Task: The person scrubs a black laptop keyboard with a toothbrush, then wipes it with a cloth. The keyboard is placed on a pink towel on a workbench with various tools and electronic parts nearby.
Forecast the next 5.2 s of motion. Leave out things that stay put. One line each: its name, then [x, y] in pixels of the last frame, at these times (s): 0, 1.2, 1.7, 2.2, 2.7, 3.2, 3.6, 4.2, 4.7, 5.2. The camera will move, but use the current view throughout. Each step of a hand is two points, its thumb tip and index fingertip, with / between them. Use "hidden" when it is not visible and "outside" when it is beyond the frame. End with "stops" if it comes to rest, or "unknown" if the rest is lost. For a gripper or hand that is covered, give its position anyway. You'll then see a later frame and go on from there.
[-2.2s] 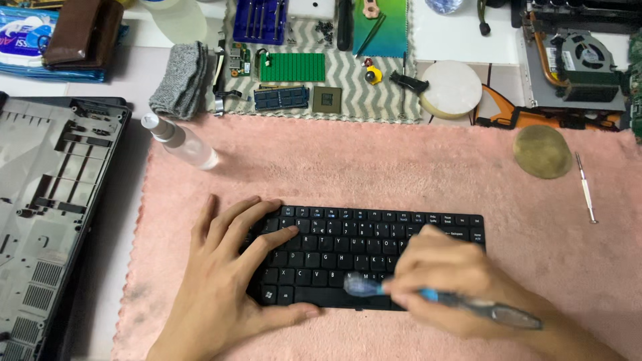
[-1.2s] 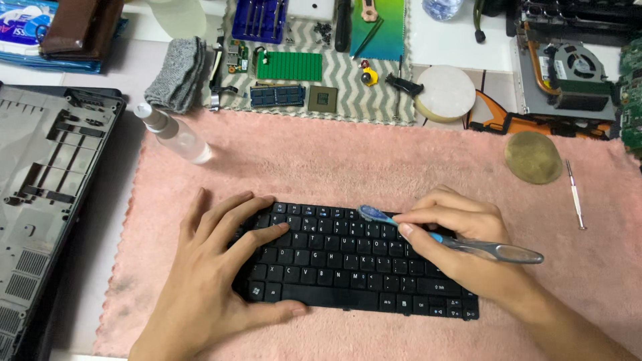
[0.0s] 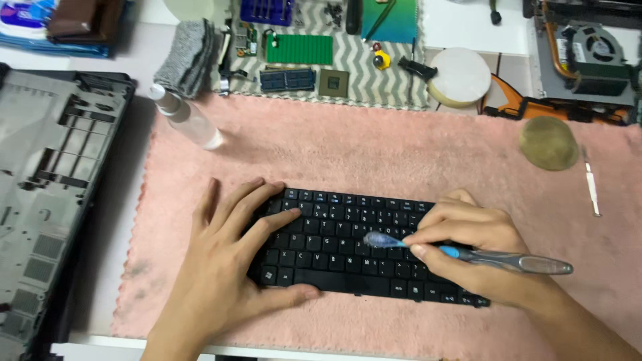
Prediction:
blue and gray toothbrush: [466, 255] [454, 282] [460, 297] [502, 239] [481, 255] [477, 292] [505, 252] [487, 242] [490, 239] [496, 254]
right hand: [411, 250]/[407, 247] [403, 286]/[398, 285] [408, 299]/[400, 304] [443, 223]/[433, 210] [427, 245]/[417, 241] [420, 288]/[414, 285] [449, 244]/[437, 233] [435, 233]/[420, 226] [438, 232]/[421, 222] [443, 251]/[425, 242]

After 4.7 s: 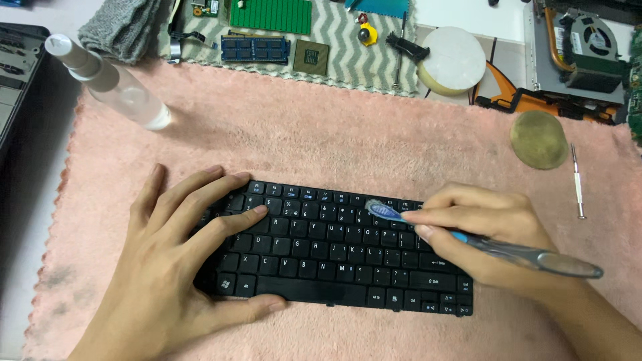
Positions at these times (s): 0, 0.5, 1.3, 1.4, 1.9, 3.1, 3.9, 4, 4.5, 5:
blue and gray toothbrush: [480, 243] [485, 260] [478, 322] [494, 292] [507, 282] [502, 237] [501, 247] [499, 238] [488, 276] [525, 307]
left hand: [285, 310]/[264, 216] [285, 310]/[265, 217] [284, 309]/[264, 220] [281, 312]/[264, 221] [280, 310]/[264, 223] [369, 310]/[366, 232] [367, 311]/[365, 233] [366, 312]/[362, 235] stops
right hand: [422, 232]/[405, 221] [427, 255]/[408, 243] [414, 316]/[403, 318] [434, 287]/[420, 280] [440, 272]/[436, 271] [437, 233]/[425, 223] [437, 244]/[426, 235] [436, 232]/[425, 223] [427, 268]/[412, 256] [454, 302]/[435, 295]

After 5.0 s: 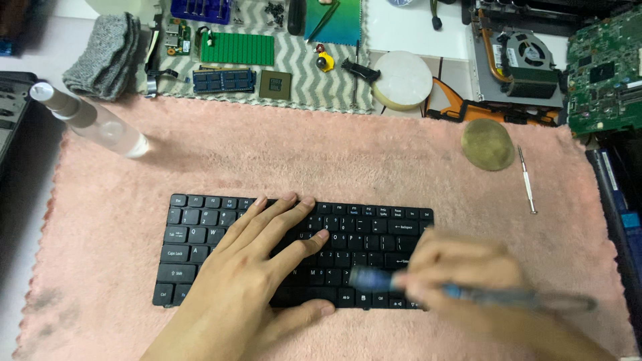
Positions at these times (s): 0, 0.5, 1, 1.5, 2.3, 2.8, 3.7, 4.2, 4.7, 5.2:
blue and gray toothbrush: [469, 293] [452, 244] [458, 329] [480, 236] [469, 335] [490, 250] outside [460, 283] [427, 302] outside
right hand: [409, 294]/[394, 290] [403, 234]/[390, 227] [407, 317]/[388, 313] [426, 225]/[413, 209] [420, 319]/[396, 317] [432, 233]/[420, 218] [411, 341]/[401, 328] [425, 247]/[416, 227] [407, 279]/[397, 263] [402, 351]/[399, 347]

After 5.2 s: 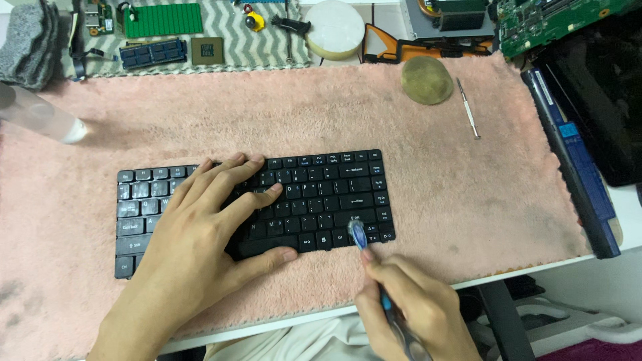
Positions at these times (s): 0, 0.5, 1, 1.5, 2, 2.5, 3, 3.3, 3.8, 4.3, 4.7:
blue and gray toothbrush: [386, 303] [406, 309] [400, 260] [385, 208] [395, 253] [447, 255] [407, 212] [409, 239] [425, 301] [473, 226] [293, 218]
left hand: [292, 257]/[278, 194] [290, 261]/[277, 194] [290, 259]/[281, 192] [291, 255]/[280, 192] [291, 253]/[279, 191] [291, 260]/[279, 195] [293, 257]/[281, 193] [293, 259]/[281, 193] [291, 257]/[279, 193] [215, 302]/[157, 179] [142, 318]/[77, 184]
right hand: [366, 279]/[363, 275] [385, 281]/[380, 274] [380, 234]/[372, 219] [368, 185]/[356, 174] [376, 230]/[370, 228] [409, 221]/[392, 211] [391, 193]/[379, 177] [392, 216]/[382, 206] [408, 283]/[395, 270] [427, 223]/[416, 207] [253, 233]/[228, 228]

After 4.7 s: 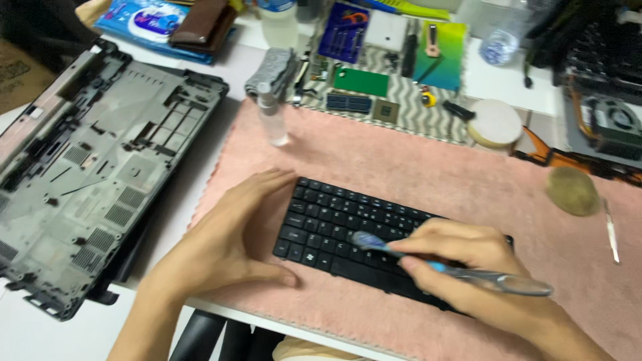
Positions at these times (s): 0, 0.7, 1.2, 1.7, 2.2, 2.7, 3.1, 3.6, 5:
blue and gray toothbrush: [449, 270] [352, 279] [431, 311] [550, 353] outside [570, 335] [477, 297] [315, 251] [602, 351]
left hand: [296, 297]/[294, 180] [292, 273]/[297, 182] [294, 273]/[306, 187] [288, 275]/[305, 190] [285, 278]/[304, 193] [287, 280]/[302, 189] [291, 279]/[301, 190] [293, 278]/[299, 194] [289, 278]/[304, 190]
right hand: [405, 268]/[387, 255] [326, 272]/[312, 266] [400, 301]/[389, 297] [507, 338]/[481, 319] [577, 359]/[558, 346] [516, 325]/[499, 314] [433, 292]/[419, 283] [289, 252]/[283, 245] [548, 337]/[536, 329]

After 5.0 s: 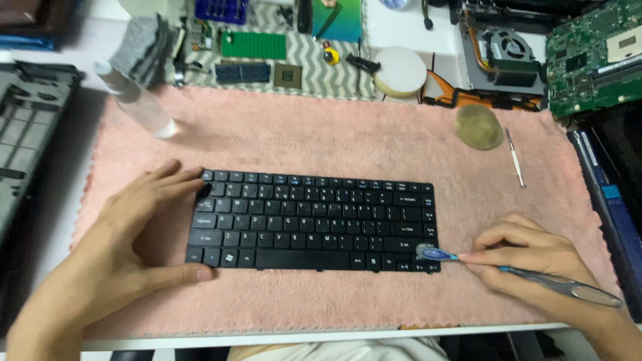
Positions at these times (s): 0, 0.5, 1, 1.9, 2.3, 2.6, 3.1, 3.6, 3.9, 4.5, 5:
blue and gray toothbrush: [515, 272] [527, 255] [481, 244] [246, 250] [348, 255] [467, 261] [512, 247] [356, 231] [243, 222] [390, 222] [533, 238]
right hand: [472, 272]/[461, 267] [485, 263]/[472, 257] [438, 252]/[424, 243] [213, 248]/[201, 242] [318, 253]/[303, 248] [430, 264]/[414, 251] [468, 252]/[456, 245] [323, 236]/[307, 232] [219, 232]/[207, 234] [354, 230]/[344, 227] [488, 241]/[475, 236]

